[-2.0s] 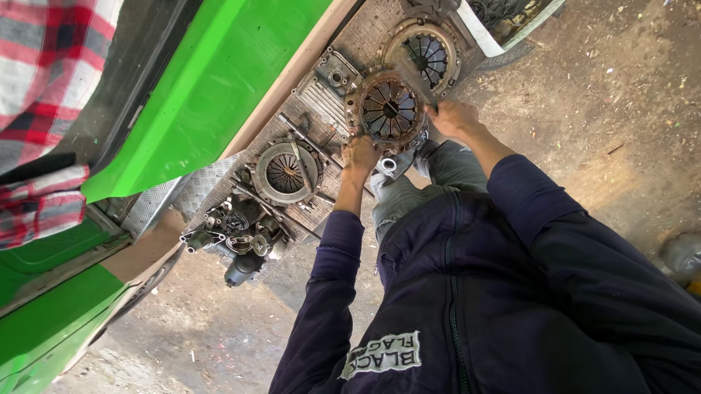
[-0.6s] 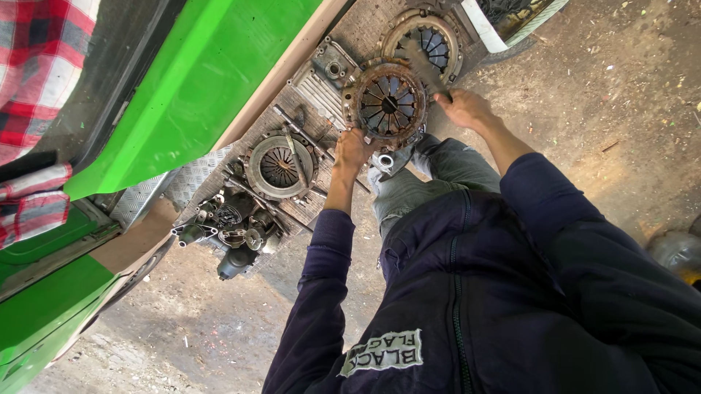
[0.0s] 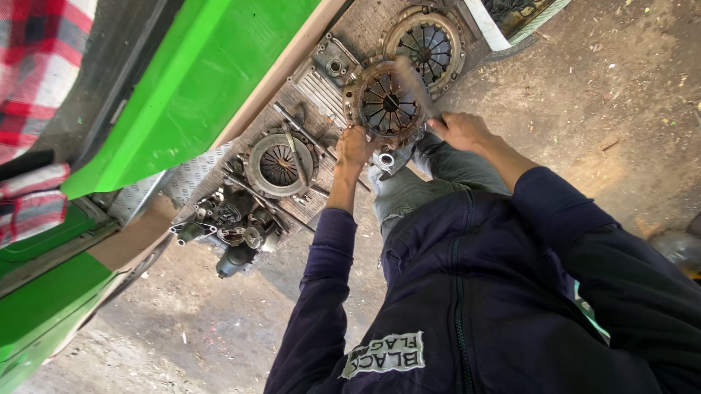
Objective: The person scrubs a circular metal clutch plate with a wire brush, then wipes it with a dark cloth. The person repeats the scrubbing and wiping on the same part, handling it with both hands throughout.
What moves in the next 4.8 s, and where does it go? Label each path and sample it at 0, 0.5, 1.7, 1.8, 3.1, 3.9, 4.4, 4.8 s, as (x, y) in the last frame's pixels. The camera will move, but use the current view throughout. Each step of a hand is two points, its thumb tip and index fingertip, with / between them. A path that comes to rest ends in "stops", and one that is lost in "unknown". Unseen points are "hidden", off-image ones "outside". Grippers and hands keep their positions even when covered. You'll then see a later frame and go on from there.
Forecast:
wire brush: (419, 94) (431, 100) (422, 86) (424, 105) (396, 76) (401, 67) (414, 90) (415, 109)
left hand: (377, 139)/(367, 138) (384, 141)/(366, 146) (383, 139)/(369, 142) (385, 139)/(370, 137) (380, 143)/(372, 145) (386, 143)/(373, 120) (388, 145)/(375, 120) (376, 140)/(370, 132)
right hand: (431, 120)/(447, 130) (441, 135)/(456, 140) (429, 130)/(444, 138) (434, 134)/(448, 138) (411, 105)/(425, 117) (412, 98)/(430, 112) (417, 121)/(433, 139) (424, 131)/(438, 138)

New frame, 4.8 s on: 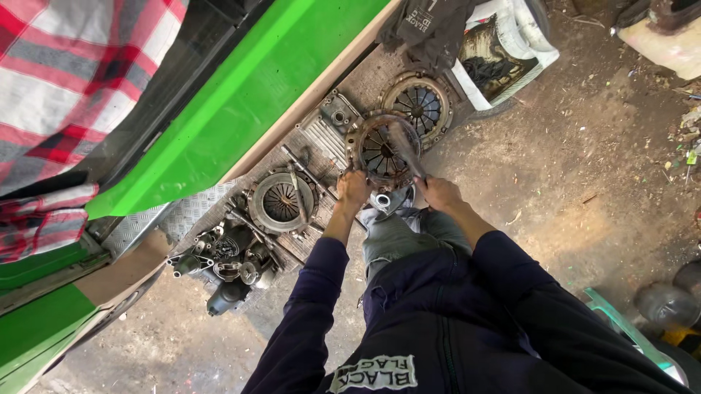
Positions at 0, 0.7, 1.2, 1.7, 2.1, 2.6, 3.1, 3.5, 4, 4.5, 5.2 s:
wire brush: (407, 152) (408, 165) (412, 170) (422, 164) (424, 160) (412, 170) (394, 160) (400, 150) (402, 139) stops
rusty round clutch plate: (387, 151) (384, 137) (392, 124) (392, 131) (390, 132) (386, 142) (391, 136) stops
left hand: (372, 179)/(367, 171) (368, 172)/(359, 166) (369, 176)/(366, 141) (368, 177)/(366, 145) (363, 179)/(362, 153) (367, 182)/(356, 154) (379, 178)/(358, 155) (379, 181)/(361, 156) stops
right hand: (416, 171)/(429, 179) (424, 190)/(436, 193) (427, 192)/(438, 197) (430, 192)/(442, 198) (432, 190)/(443, 195) (424, 197)/(438, 199) (412, 189)/(427, 191) (410, 177)/(427, 181) (405, 164)/(422, 174) (415, 170)/(431, 184) (416, 170)/(431, 183)

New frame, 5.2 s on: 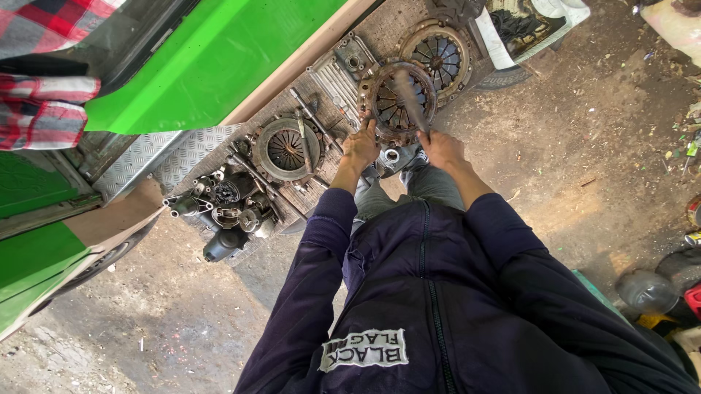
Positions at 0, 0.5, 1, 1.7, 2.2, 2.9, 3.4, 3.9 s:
wire brush: (413, 103) (411, 101) (410, 104) (416, 120) (428, 128) (440, 121) (431, 118) (430, 127)
right hand: (421, 135)/(433, 151) (417, 128)/(431, 144) (412, 128)/(426, 147) (422, 149)/(437, 156) (432, 157)/(444, 162) (441, 152)/(452, 160) (439, 148)/(449, 155) (437, 152)/(448, 163)

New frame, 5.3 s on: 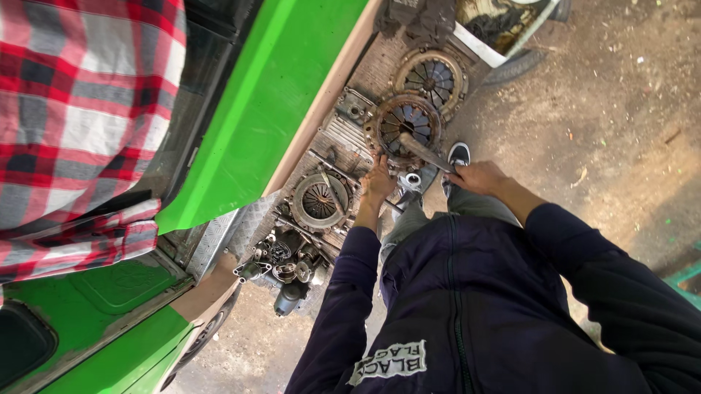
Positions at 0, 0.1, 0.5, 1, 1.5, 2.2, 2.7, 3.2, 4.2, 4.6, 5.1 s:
wire brush: (427, 154) (438, 144) (431, 133) (431, 118) (423, 112) (425, 109) (424, 128) (428, 144) (418, 137) (422, 132) (415, 127)
right hand: (451, 180)/(466, 180) (455, 171)/(472, 174) (447, 160)/(462, 165) (433, 137)/(447, 149) (426, 137)/(442, 154) (425, 135)/(442, 148) (433, 153)/(451, 164) (446, 170)/(461, 172) (432, 165)/(448, 167) (436, 157)/(452, 161) (431, 149)/(447, 153)

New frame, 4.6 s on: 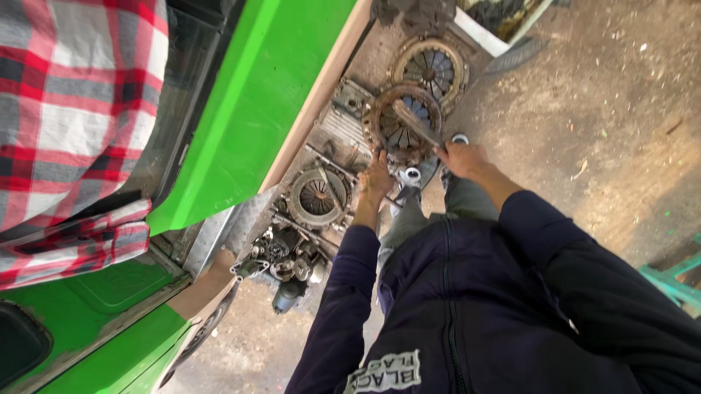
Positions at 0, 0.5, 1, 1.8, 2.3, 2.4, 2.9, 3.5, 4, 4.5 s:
wire brush: (418, 125) (412, 119) (419, 124) (439, 147) (440, 148) (434, 148) (419, 120) (401, 118) (443, 99) (440, 93)
right hand: (434, 150)/(450, 154) (428, 142)/(444, 145) (431, 147)/(448, 155) (456, 174)/(474, 172) (458, 174)/(474, 172) (456, 173)/(473, 172) (436, 146)/(455, 150) (420, 142)/(440, 146) (453, 123)/(466, 117) (443, 113)/(461, 115)

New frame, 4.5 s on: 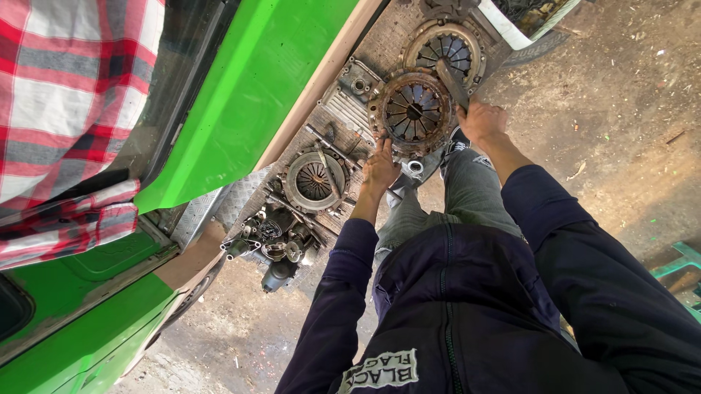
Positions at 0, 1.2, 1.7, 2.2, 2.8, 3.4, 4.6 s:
wire brush: (455, 88) (405, 110) (405, 116) (398, 109) (392, 106) (432, 84) (429, 69)
right hand: (456, 109)/(473, 113) (427, 131)/(442, 127) (425, 136)/(437, 128) (419, 126)/(432, 121) (415, 109)/(431, 109) (429, 100)/(445, 93) (446, 81)/(451, 71)

